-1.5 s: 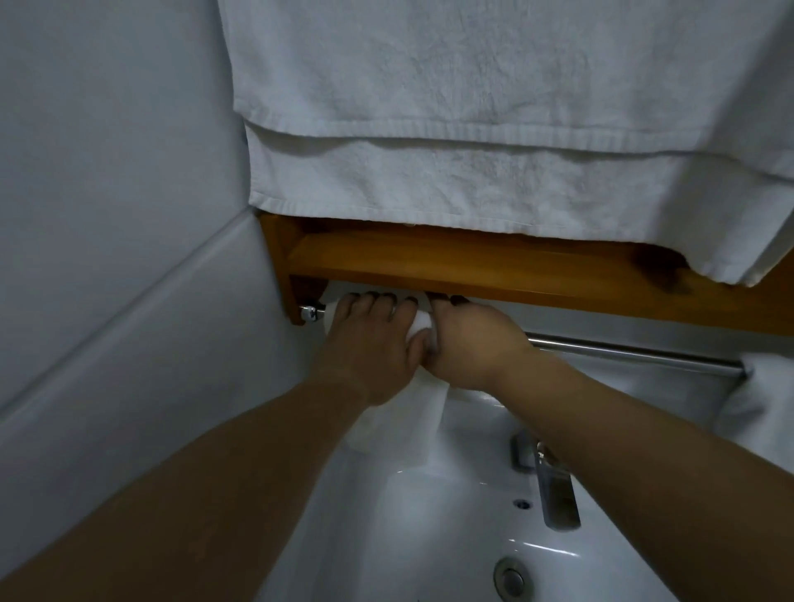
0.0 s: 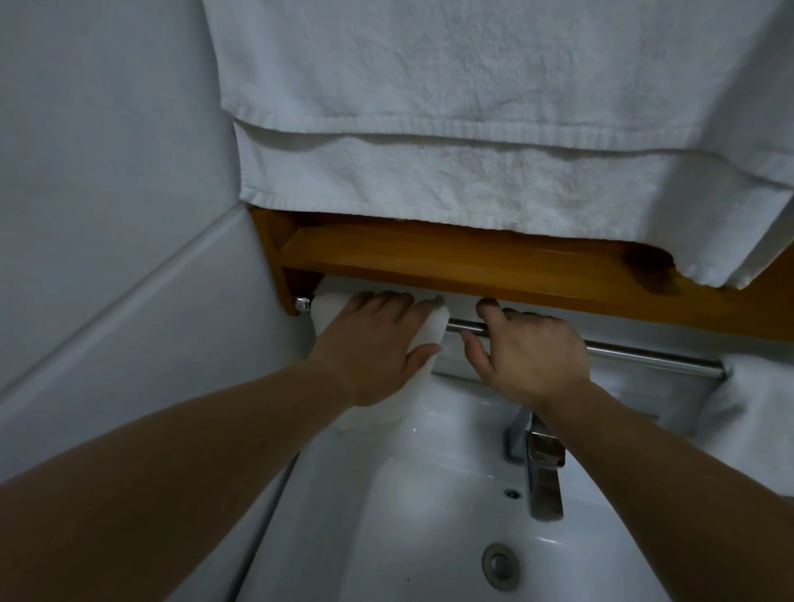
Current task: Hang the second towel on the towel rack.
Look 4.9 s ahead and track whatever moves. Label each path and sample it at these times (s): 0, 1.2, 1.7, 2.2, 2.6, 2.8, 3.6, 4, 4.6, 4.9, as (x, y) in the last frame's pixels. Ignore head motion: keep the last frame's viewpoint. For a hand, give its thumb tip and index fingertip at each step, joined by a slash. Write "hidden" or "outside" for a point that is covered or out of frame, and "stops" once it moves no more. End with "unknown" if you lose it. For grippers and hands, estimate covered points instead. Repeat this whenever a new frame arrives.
left hand: (431, 343)/(426, 301) (387, 320)/(366, 301) (399, 291)/(378, 281) (406, 295)/(389, 300) (440, 339)/(423, 290) (443, 324)/(408, 315) (397, 291)/(372, 309) (389, 295)/(356, 312) (415, 339)/(408, 300) (416, 343)/(402, 303)

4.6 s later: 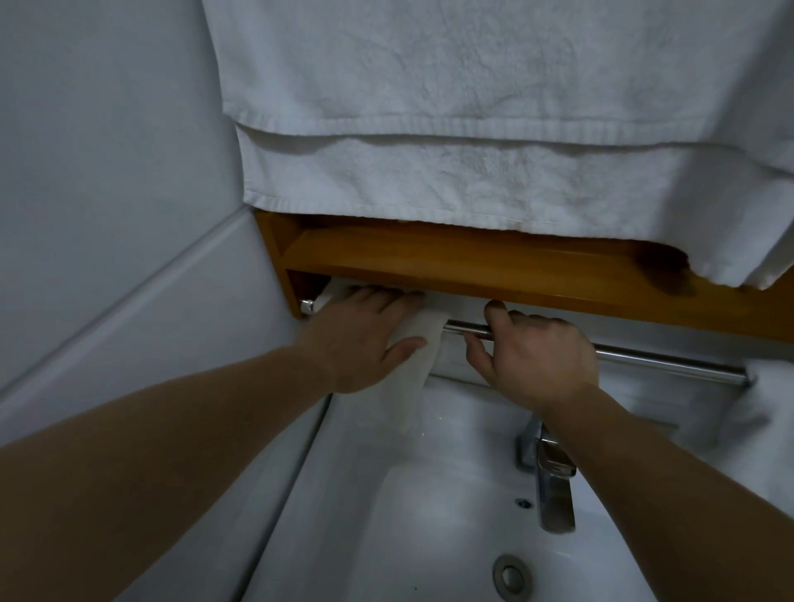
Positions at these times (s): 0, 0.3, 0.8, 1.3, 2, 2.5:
left hand: (418, 341)/(412, 301) (419, 345)/(406, 304) (444, 305)/(412, 325) (447, 333)/(428, 306) (454, 329)/(427, 311) (465, 303)/(438, 319)

